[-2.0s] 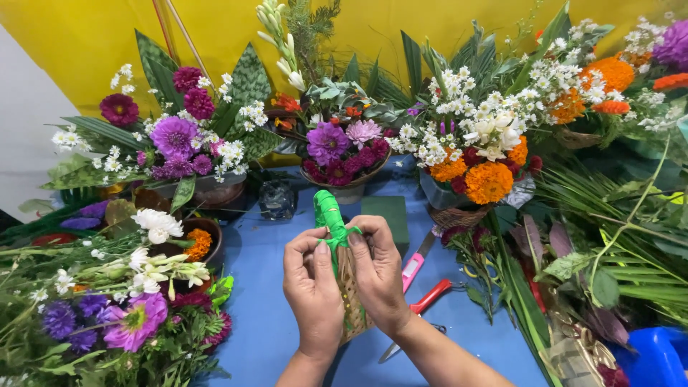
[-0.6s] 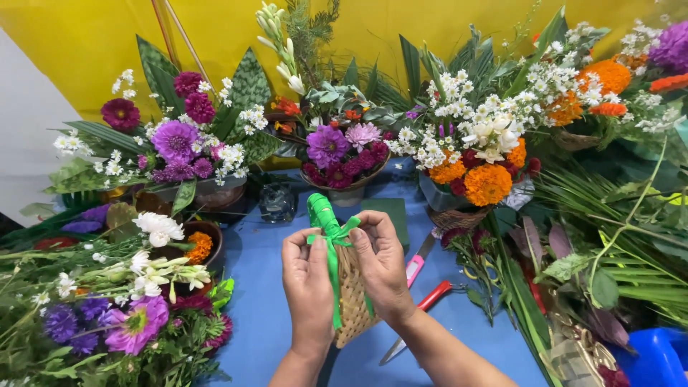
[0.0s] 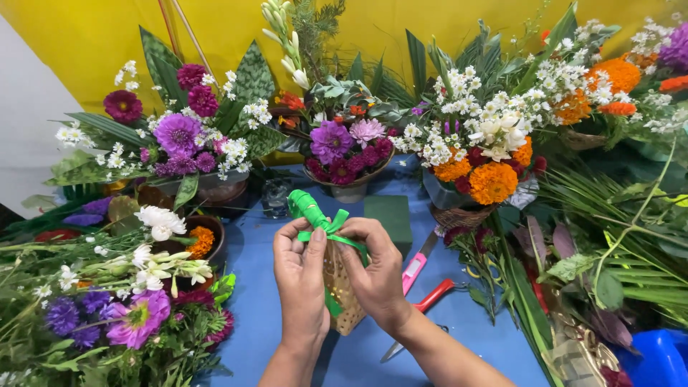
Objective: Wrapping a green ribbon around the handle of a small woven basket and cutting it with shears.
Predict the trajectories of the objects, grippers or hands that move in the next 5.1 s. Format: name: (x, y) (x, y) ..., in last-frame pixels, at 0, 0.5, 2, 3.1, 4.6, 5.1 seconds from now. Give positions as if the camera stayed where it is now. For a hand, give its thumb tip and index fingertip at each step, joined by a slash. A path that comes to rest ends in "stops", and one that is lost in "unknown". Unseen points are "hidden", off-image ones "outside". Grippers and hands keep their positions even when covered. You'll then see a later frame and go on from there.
small woven basket: (340, 286) (339, 287) (332, 278) (324, 281) (318, 282) (317, 281)
green ribbon: (319, 225) (318, 228) (306, 224) (303, 225) stops
left hand: (317, 234)/(310, 225) (323, 236)/(308, 228) (305, 233)/(293, 220) (316, 236)/(295, 223) stops
right hand: (340, 241)/(341, 235) (341, 247)/(339, 245) (337, 257)/(349, 239) (326, 261)/(325, 259) (335, 266)/(338, 272) (337, 268)/(333, 272)

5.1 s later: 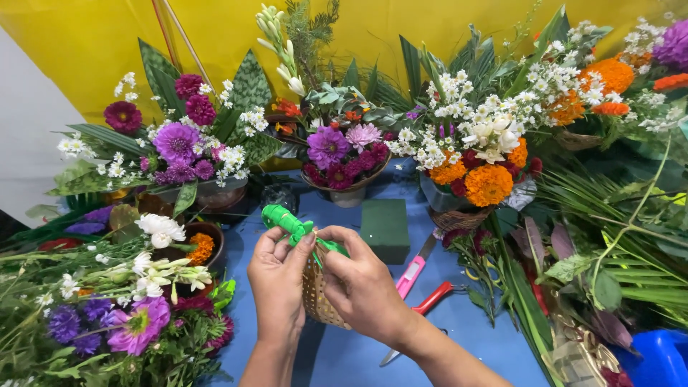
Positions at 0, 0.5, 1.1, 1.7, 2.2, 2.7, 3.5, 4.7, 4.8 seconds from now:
small woven basket: (315, 286) (314, 288) (316, 286) (314, 287) (330, 284) (335, 285) (337, 284) (326, 289) (325, 289)
green ribbon: (297, 228) (295, 228) (297, 228) (296, 228) (313, 228) (311, 228) stops
left hand: (311, 235)/(297, 227) (310, 236)/(297, 227) (310, 236)/(297, 226) (309, 235)/(299, 226) (326, 242)/(312, 217) (324, 238)/(320, 222) stops
right hand: (334, 272)/(330, 277) (336, 276)/(334, 281) (338, 282)/(336, 284) (339, 288)/(340, 291) (338, 250)/(337, 235) (340, 246)/(342, 253) (338, 249)/(338, 244) (333, 266)/(341, 275) (336, 269)/(342, 276)

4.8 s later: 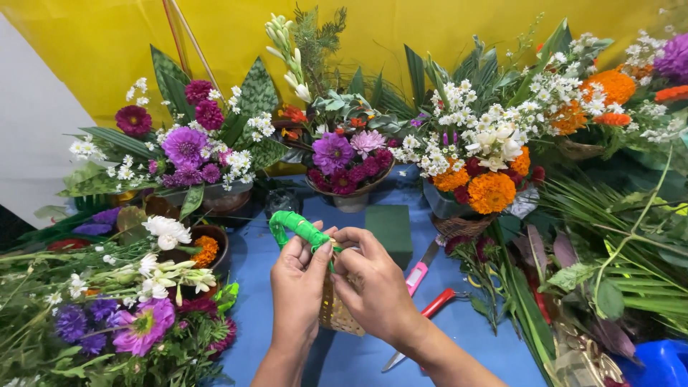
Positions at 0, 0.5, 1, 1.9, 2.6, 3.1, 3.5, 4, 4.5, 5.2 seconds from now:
small woven basket: (329, 292) (330, 296) (341, 285) (345, 302) (342, 303) (344, 305) (346, 306) (342, 305) (348, 301) (348, 301)
green ribbon: (312, 234) (312, 233) (330, 236) (340, 236) (335, 238) (339, 238) (338, 236) (336, 236) (344, 236) (342, 238)
left hand: (328, 245)/(322, 224) (328, 244)/(321, 222) (338, 255)/(339, 222) (338, 252)/(334, 247) (333, 251)/(331, 253) (338, 252)/(334, 255) (339, 258)/(336, 254) (337, 253)/(334, 253) (334, 252)/(333, 256) (325, 250)/(325, 253)
right hand: (340, 273)/(346, 280) (330, 276)/(340, 278) (348, 252)/(344, 240) (357, 240)/(354, 240) (350, 243)/(347, 238) (354, 242)/(350, 240) (351, 244)/(348, 242) (350, 247)/(347, 245) (362, 240)/(356, 240) (362, 240)/(356, 242)

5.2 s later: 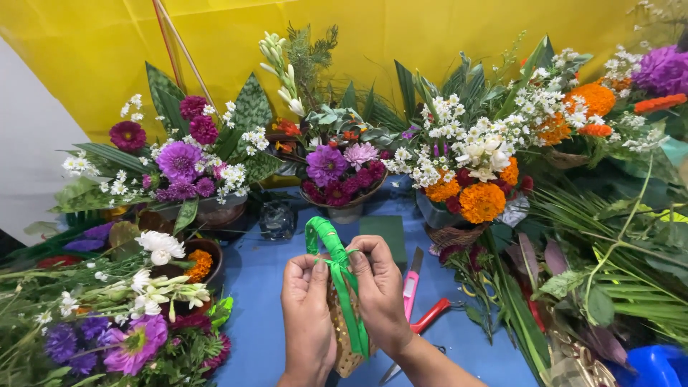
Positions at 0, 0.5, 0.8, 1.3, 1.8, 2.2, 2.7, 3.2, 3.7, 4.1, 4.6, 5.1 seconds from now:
small woven basket: (343, 314) (340, 312) (332, 310) (329, 306) (328, 308) (324, 314) (328, 315) stops
green ribbon: (335, 250) (329, 248) (319, 246) (315, 246) (317, 247) (311, 247) (317, 248) (319, 248) stops
left hand: (319, 263)/(320, 266) (333, 262)/(328, 249) (322, 258)/(315, 246) (325, 258)/(313, 244) (327, 260)/(317, 247) (321, 257)/(309, 246) (328, 261)/(316, 247) (332, 261)/(320, 247) (329, 263)/(320, 243) (329, 263)/(321, 244) (335, 265)/(325, 245) (336, 266)/(324, 243)
right hand: (355, 253)/(350, 255) (354, 249)/(357, 251) (337, 274)/(338, 262) (336, 266)/(339, 268) (341, 267)/(348, 274) (324, 285)/(339, 280) (334, 278)/(336, 283) (334, 285)/(342, 292) (336, 283)/(344, 285) (337, 286)/(340, 291) (340, 290)/(338, 295) (341, 292)/(341, 297)

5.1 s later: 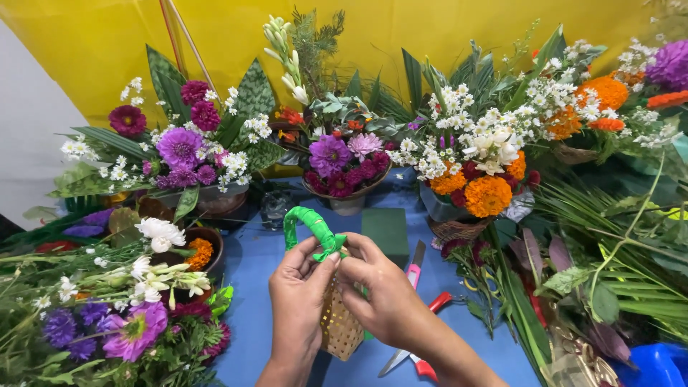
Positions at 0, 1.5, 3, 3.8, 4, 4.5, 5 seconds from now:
small woven basket: (335, 306) (339, 305) (356, 296) (351, 294) (351, 292) (338, 270) (329, 269)
green ribbon: (326, 239) (328, 237) (343, 237) (341, 246) (340, 244) (324, 231) (324, 234)
left hand: (338, 257)/(327, 234) (340, 255)/(331, 236) (342, 258)/(332, 237) (327, 262)/(328, 264) (325, 259)/(327, 260) (325, 251)/(313, 236) (332, 254)/(315, 253)
right hand: (343, 283)/(343, 289) (348, 295)/(352, 297) (359, 242)/(354, 239) (363, 251)/(355, 251) (358, 246)/(352, 244) (354, 239)/(350, 222) (344, 257)/(346, 240)

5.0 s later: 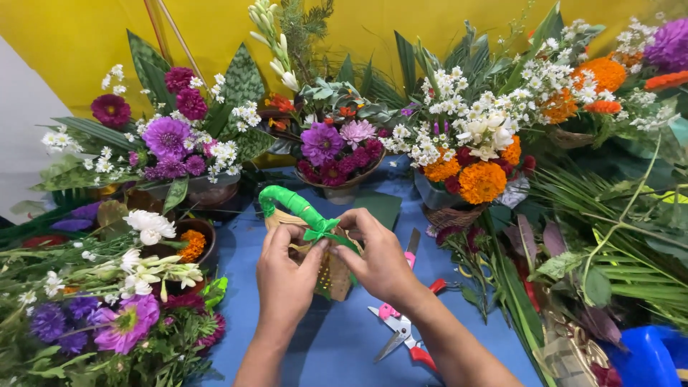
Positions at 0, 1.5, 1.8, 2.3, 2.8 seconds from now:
small woven basket: (320, 258) (303, 253) (296, 249) stops
left hand: (324, 243)/(307, 242) (311, 276)/(316, 269) (311, 279)/(315, 251) (331, 270)/(317, 246) (336, 266)/(320, 246)
right hand: (335, 246)/(337, 229) (333, 256)/(328, 255) (329, 259)/(326, 256) (335, 256)/(323, 260) (331, 255)/(326, 253)

